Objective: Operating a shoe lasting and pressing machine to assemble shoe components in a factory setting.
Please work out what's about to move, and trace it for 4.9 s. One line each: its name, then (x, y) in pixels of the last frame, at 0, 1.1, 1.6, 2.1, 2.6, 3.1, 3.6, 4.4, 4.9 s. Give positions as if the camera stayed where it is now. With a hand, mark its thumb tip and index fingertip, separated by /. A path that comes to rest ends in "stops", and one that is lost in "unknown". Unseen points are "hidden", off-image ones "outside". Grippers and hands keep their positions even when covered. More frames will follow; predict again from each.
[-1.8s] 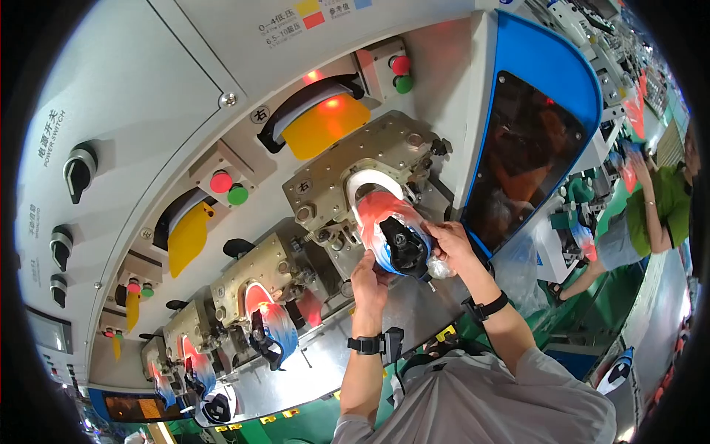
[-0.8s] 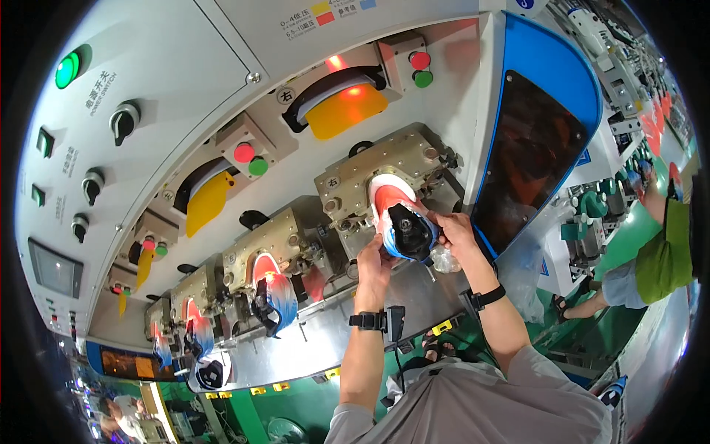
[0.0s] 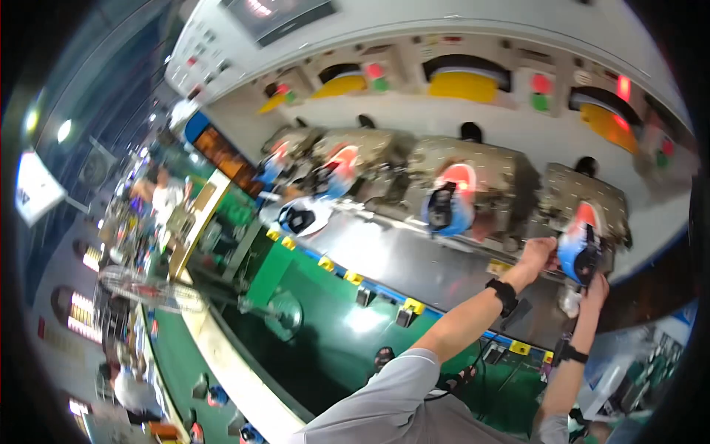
coral and blue shoe upper: (302, 216) (268, 227) (221, 241) (217, 207) (243, 108) (249, 99) stops
coral and blue shoe upper: (300, 221) (264, 238) (213, 245) (210, 209) (199, 194) (199, 194) (207, 181) (287, 93) (327, 75)
left hand: (555, 236)/(560, 247) (244, 308)/(255, 311) (228, 265)/(241, 253) (220, 233)/(232, 223) (202, 220)/(216, 212) (197, 218)/(210, 210) (201, 203)/(213, 195) (230, 184)/(234, 184) (244, 185)/(254, 192)
right hand: (596, 263)/(590, 264) (277, 226)/(282, 226) (254, 246)/(260, 239) (233, 248)/(227, 235) (240, 118)/(241, 109) (248, 109)/(252, 96) (288, 98)/(298, 104) (285, 108)/(287, 100) (333, 72)/(347, 68)

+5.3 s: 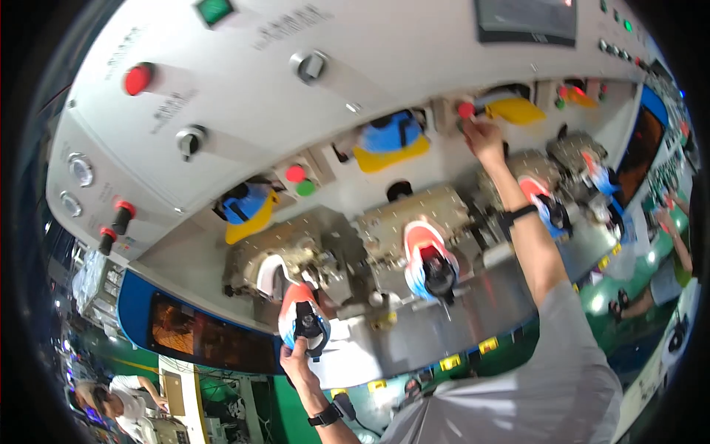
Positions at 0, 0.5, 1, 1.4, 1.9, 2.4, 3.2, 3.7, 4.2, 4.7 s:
coral and blue shoe upper: (429, 262) (429, 262) (428, 264) (427, 264) (430, 265) (438, 257) (512, 306) (525, 309) (570, 299) hidden
coral and blue shoe upper: (303, 320) (374, 340) (377, 345) (368, 349) (380, 365) (451, 370) (465, 340) (500, 327) (537, 325) hidden
left hand: (301, 340)/(298, 338) (377, 379)/(367, 358) (408, 377)/(383, 356) (397, 376)/(377, 353) (402, 379)/(383, 356) (459, 381)/(435, 363) (487, 353)/(462, 327) (530, 336)/(509, 317) (568, 322)/(539, 311) (597, 272)/(583, 261)
right hand: (464, 121)/(468, 140) (443, 323)/(437, 301) (441, 302)/(436, 290) (446, 299)/(442, 287) (442, 298)/(439, 288) (439, 297)/(437, 286) (535, 332)/(530, 317) (562, 243)/(564, 229) (546, 244)/(542, 237) (531, 235)/(526, 240)

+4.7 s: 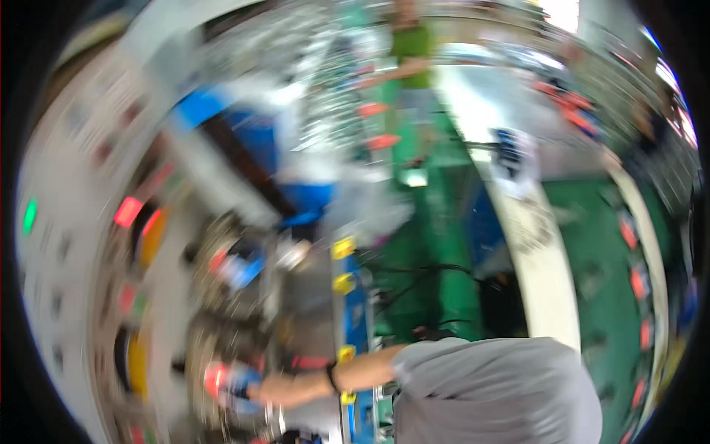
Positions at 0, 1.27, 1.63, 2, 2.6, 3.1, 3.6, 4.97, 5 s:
coral and blue shoe upper: (233, 385) (233, 385) (233, 385) (233, 385) (233, 385) (241, 387) (324, 355) (631, 206) (631, 206)
coral and blue shoe upper: hidden (556, 313) (566, 303) (556, 324) (598, 363) stops
left hand: (323, 395)/(309, 381) (545, 309)/(539, 304) (562, 332)/(556, 319) (566, 354)/(566, 346) (338, 400)/(339, 393) (280, 425)/(289, 413) (277, 361)/(298, 340) (371, 359)/(376, 356) (371, 362)/(376, 359)
right hand: (259, 399)/(264, 398) (585, 414)/(591, 414) (576, 393)/(586, 396) (570, 362)/(583, 351) (568, 330)/(576, 319) (302, 402)/(281, 399) (394, 368)/(385, 359) (422, 286)/(412, 269) (402, 288)/(390, 270)

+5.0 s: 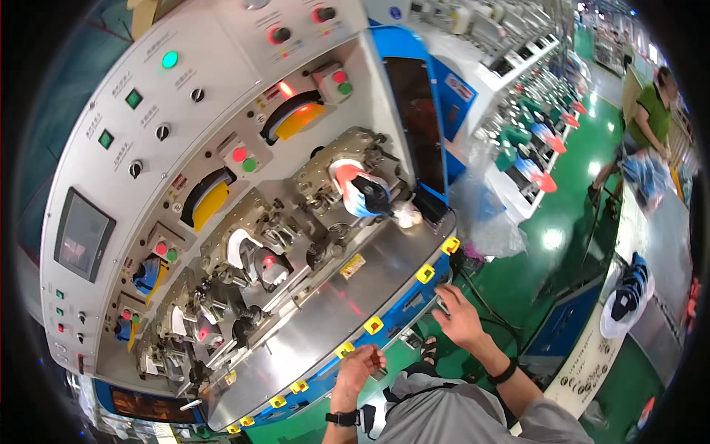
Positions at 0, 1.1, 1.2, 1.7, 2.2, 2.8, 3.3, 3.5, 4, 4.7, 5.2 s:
coral and blue shoe upper: (362, 190) (508, 318) (586, 335) (613, 389) (619, 372) (619, 372) (619, 372) hidden hidden hidden hidden
stack of nested shoe uppers: (626, 294) (626, 294) (626, 294) (626, 294) (611, 285) (616, 278) (435, 317) (319, 368) (255, 394) (230, 406) (234, 393)
left hand: (368, 348)/(375, 349) (478, 273)/(481, 282) (511, 277)/(510, 285) (597, 280)/(587, 296) (605, 257)/(600, 283) (595, 259)/(597, 274) (429, 341)/(410, 307) (353, 383)/(327, 363) (299, 403)/(285, 396) (258, 411)/(254, 406) (257, 404)/(254, 399)
right hand: (438, 313)/(440, 291) (527, 365)/(533, 355) (566, 381)/(576, 373) (601, 373)/(608, 378) (627, 253)/(627, 261) (620, 278)/(635, 263) (483, 361)/(481, 292) (378, 394)/(361, 337) (315, 397)/(293, 350) (270, 404)/(265, 379) (299, 387)/(285, 368)

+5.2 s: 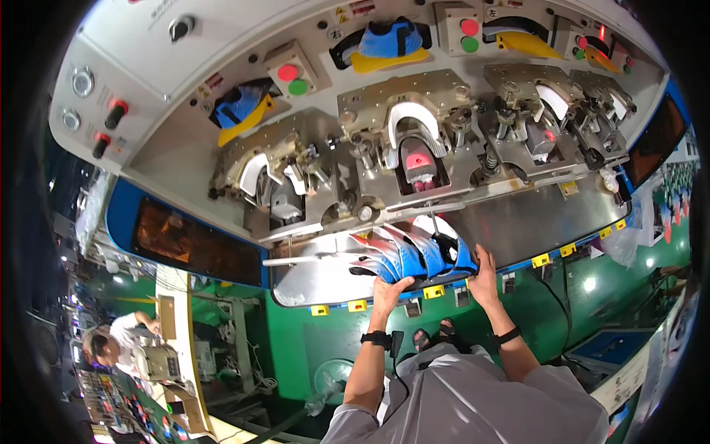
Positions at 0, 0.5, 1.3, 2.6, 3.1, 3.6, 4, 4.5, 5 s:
coral and blue shoe upper: (238, 105) (238, 105) (227, 132) (292, 216) (293, 214) (293, 213) (294, 213) (294, 213) (282, 213)
stack of nested shoe uppers: (413, 252) (399, 256) (403, 264) stops
left hand: (408, 278)/(403, 269) (370, 268)/(378, 274) (361, 280)/(363, 279) (270, 223)/(276, 223) (270, 217)/(278, 220) (271, 217)/(277, 220) (274, 215)/(279, 214) (277, 216)/(281, 216) (257, 235)/(266, 236)
right hand: (472, 277)/(478, 247) (476, 262)/(484, 235) (234, 144)/(237, 131) (312, 213)/(314, 225) (315, 210)/(315, 223) (316, 211)/(315, 222) (316, 209)/(313, 221) (313, 212)/(313, 224) (356, 151)/(357, 139)

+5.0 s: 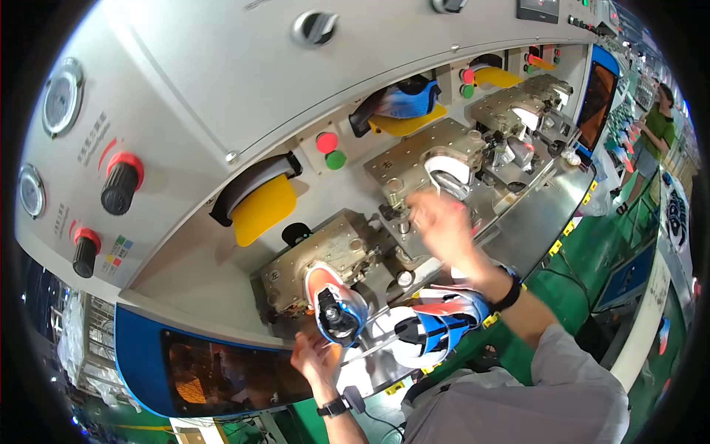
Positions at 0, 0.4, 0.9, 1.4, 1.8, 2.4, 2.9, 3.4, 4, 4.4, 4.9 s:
coral and blue shoe upper: (402, 100) (407, 103) (464, 249) (449, 223) (447, 222) (449, 219) (446, 220) (448, 224) (459, 216) stops
stack of nested shoe uppers: (442, 322) (442, 322) (442, 322) (442, 322) (442, 322) (442, 322) (442, 322) (442, 322) (442, 322) (447, 304) (456, 300)
left hand: (297, 338)/(306, 336) (380, 329)/(387, 319) (450, 264)/(449, 253) (425, 240)/(429, 236) (422, 242)/(427, 239) (422, 239)/(428, 236) (417, 238)/(422, 237) (419, 239)/(425, 236) (436, 342)/(416, 349) (442, 324)/(409, 328) (466, 321)/(445, 312)
right hand: (414, 213)/(411, 200) (447, 112)/(440, 98) (536, 245)/(530, 243) (479, 210)/(482, 222) (475, 209)/(477, 220) (473, 211)/(474, 220) (469, 211)/(470, 222) (469, 219)/(467, 227) (511, 300)/(508, 291) (484, 320)/(478, 285) (476, 323)/(474, 276)

